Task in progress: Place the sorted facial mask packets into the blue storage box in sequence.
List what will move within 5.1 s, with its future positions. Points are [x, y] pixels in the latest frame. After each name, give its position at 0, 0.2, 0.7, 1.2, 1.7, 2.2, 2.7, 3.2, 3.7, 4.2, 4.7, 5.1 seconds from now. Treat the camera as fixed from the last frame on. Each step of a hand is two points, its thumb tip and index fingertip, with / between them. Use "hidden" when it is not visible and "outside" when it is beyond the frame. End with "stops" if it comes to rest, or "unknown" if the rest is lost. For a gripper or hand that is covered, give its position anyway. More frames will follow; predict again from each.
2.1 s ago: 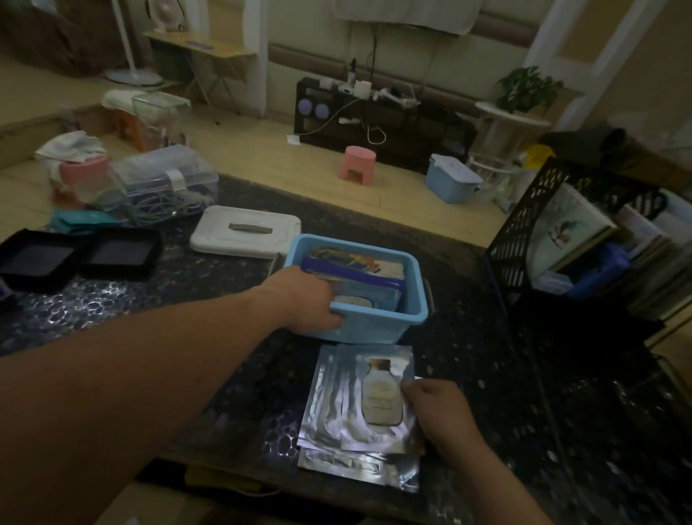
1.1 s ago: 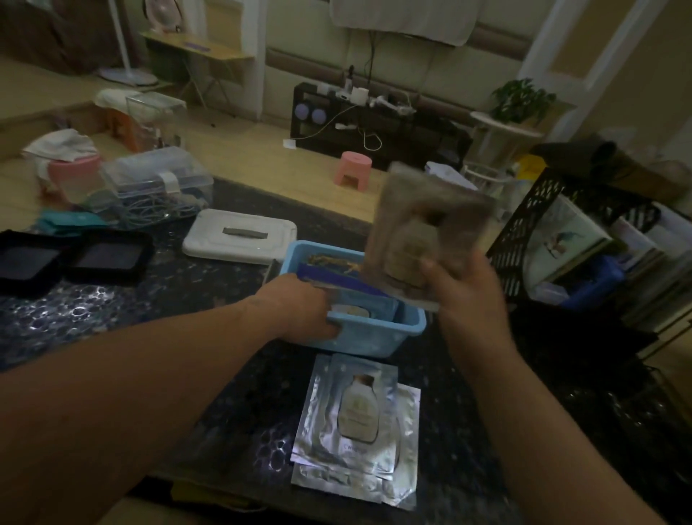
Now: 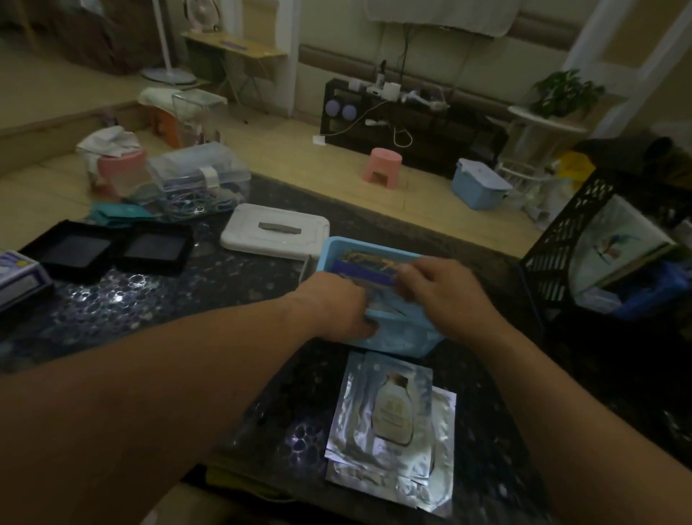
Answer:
silver facial mask packet: [395, 413] [395, 413] [395, 413] [396, 414] [494, 445] [403, 279] [373, 293] hidden hidden hidden hidden hidden
silver facial mask packet: hidden hidden hidden hidden [376, 411] [376, 411] [376, 411] [376, 411] [376, 411] [374, 406] [408, 404] [449, 412]
right hand: [401, 265]/[398, 286] [381, 306]/[380, 316] [379, 303]/[377, 307] [388, 411]/[423, 417] [504, 457]/[497, 447] [422, 286]/[412, 282] [387, 300]/[376, 292] [400, 308]/[397, 292] [449, 327]/[452, 347] [384, 414]/[401, 434] [433, 405]/[436, 427] [463, 412]/[456, 408]

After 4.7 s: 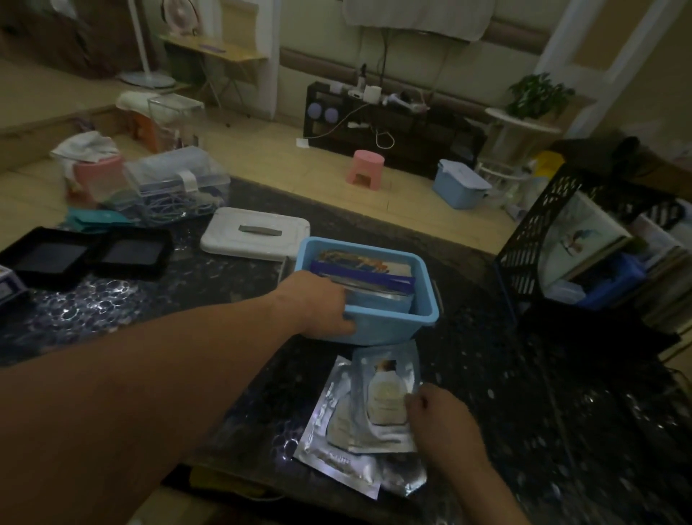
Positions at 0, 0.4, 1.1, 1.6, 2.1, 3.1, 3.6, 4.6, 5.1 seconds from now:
silver facial mask packet: [385, 396] [421, 401] [375, 290] [352, 295] hidden hidden hidden hidden hidden
silver facial mask packet: [339, 433] [339, 433] [339, 433] [339, 433] [339, 433] [381, 418] [491, 310] hidden hidden
left hand: [353, 321]/[332, 311] [356, 320]/[330, 311] [353, 321]/[325, 312] [356, 321]/[344, 303] [353, 322]/[333, 312] [352, 320]/[323, 312] [350, 322]/[324, 313] [352, 319]/[338, 304] [350, 321]/[329, 311]
right hand: [408, 396]/[412, 417] [435, 401]/[428, 397] [402, 296]/[391, 297] [367, 301]/[363, 298] [367, 298]/[368, 301] [385, 420]/[385, 421] [505, 315]/[501, 298] [364, 303]/[359, 287] [378, 299]/[372, 295]

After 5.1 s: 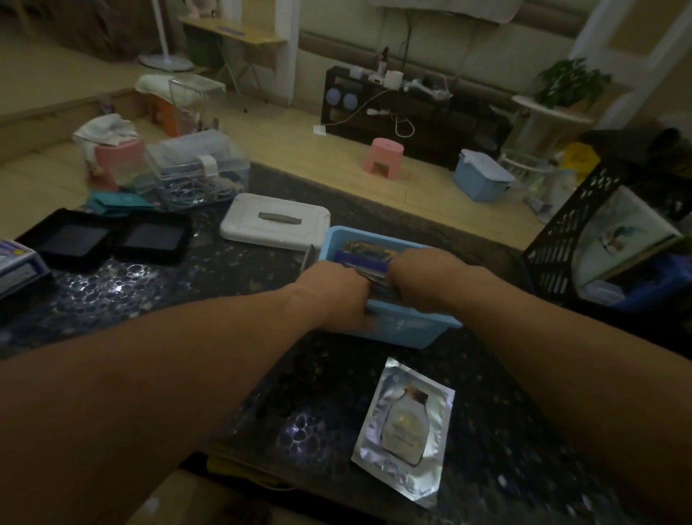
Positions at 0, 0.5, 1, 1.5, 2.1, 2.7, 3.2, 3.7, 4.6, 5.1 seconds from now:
silver facial mask packet: [405, 430] [405, 430] [405, 430] [405, 430] [402, 429] [399, 419] [554, 318] [388, 263] [409, 273] [398, 290]
left hand: [373, 316]/[352, 305] [374, 318]/[385, 274] [376, 319]/[381, 290] [379, 329]/[376, 313] [384, 332]/[375, 312] [381, 331]/[372, 316] [381, 331]/[376, 313] [385, 328]/[388, 302] [384, 322]/[369, 316] [386, 292]/[392, 274]
right hand: [403, 294]/[397, 289] [410, 303]/[409, 306] [399, 304]/[394, 305] [442, 266]/[443, 287] [407, 427]/[438, 376] [398, 419]/[407, 402] [562, 311]/[558, 297] [395, 282]/[384, 289] [419, 296]/[405, 290] [401, 302]/[387, 300]

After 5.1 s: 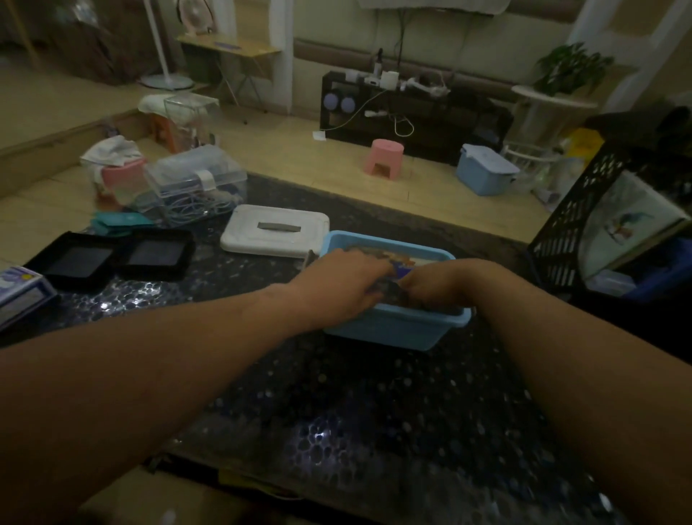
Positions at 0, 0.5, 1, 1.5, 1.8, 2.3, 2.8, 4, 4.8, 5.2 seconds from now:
blue storage box: [390, 290] [390, 290] [388, 293] [409, 366] [416, 374] [427, 373] [421, 368] [424, 369] [420, 370] [418, 369]
left hand: [384, 296]/[389, 276] [362, 289]/[369, 284] [367, 302]/[368, 254] [377, 381]/[389, 323] [378, 373]/[380, 316] [376, 327]/[390, 337] [384, 307]/[380, 316] [397, 302]/[393, 335] [403, 319]/[385, 333] [413, 315]/[381, 330]
right hand: [401, 304]/[387, 303] [419, 307]/[429, 308] [416, 314]/[436, 307] [461, 410]/[465, 386] [444, 366]/[449, 377] [402, 406]/[412, 406] [410, 411]/[415, 401] [401, 409]/[412, 398] [412, 406]/[440, 336] [413, 405]/[463, 332]

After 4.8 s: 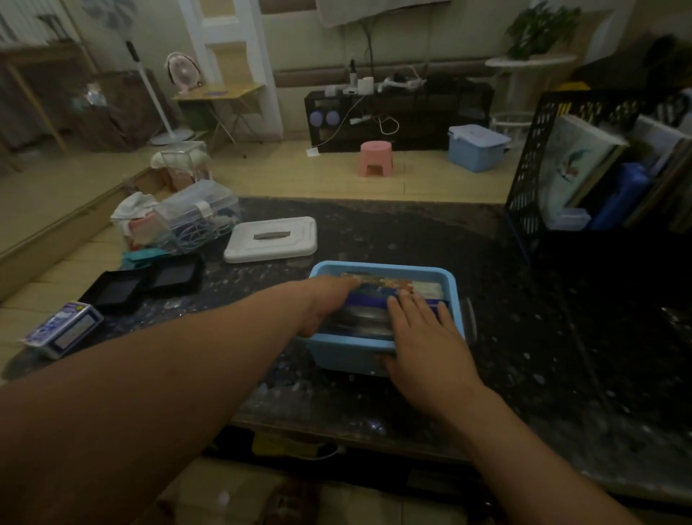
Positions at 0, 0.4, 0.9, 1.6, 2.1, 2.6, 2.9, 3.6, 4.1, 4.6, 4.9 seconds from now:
blue storage box: [382, 318] [382, 318] [382, 317] [382, 316] [381, 316] [382, 315] [380, 314] [382, 307] [379, 309] [376, 306] [376, 279]
left hand: [361, 280]/[354, 297] [371, 276]/[354, 296] [366, 291]/[358, 300] [369, 272]/[361, 296] [361, 273]/[351, 296] [360, 272]/[353, 295] [353, 275]/[354, 293] [363, 262]/[356, 288] [371, 266]/[346, 275] [363, 342]/[371, 279] [364, 307]/[370, 252]
right hand: [375, 345]/[392, 286] [375, 343]/[411, 280] [372, 347]/[396, 284] [369, 352]/[395, 278] [369, 348]/[394, 279] [365, 351]/[387, 281] [360, 350]/[386, 280] [363, 338]/[386, 274] [364, 344]/[388, 272] [385, 346]/[391, 275] [381, 311]/[389, 251]

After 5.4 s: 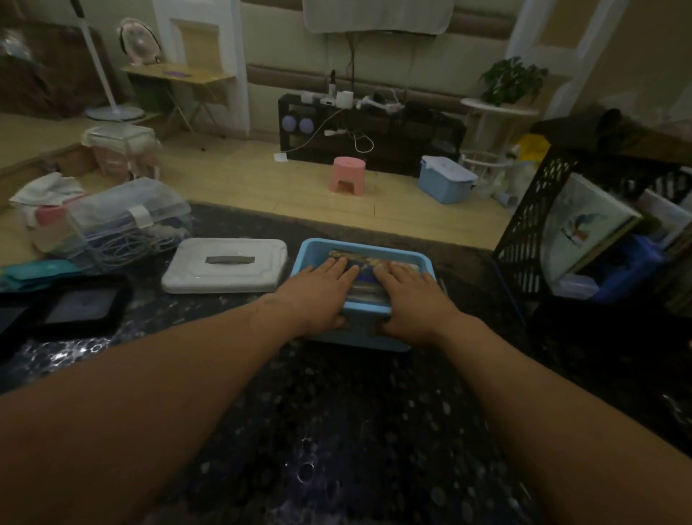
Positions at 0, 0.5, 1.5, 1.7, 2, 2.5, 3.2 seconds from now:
left hand: [347, 321]/[355, 261] [357, 314]/[338, 255] [338, 236]/[340, 266] [324, 226]/[326, 261] [313, 228]/[308, 259] [356, 265]/[353, 279] [341, 252]/[342, 273]
right hand: [369, 326]/[377, 263] [380, 326]/[398, 263] [365, 301]/[395, 254] [449, 265]/[473, 256] [470, 283]/[486, 275] [439, 302]/[429, 299] [437, 303]/[442, 285]

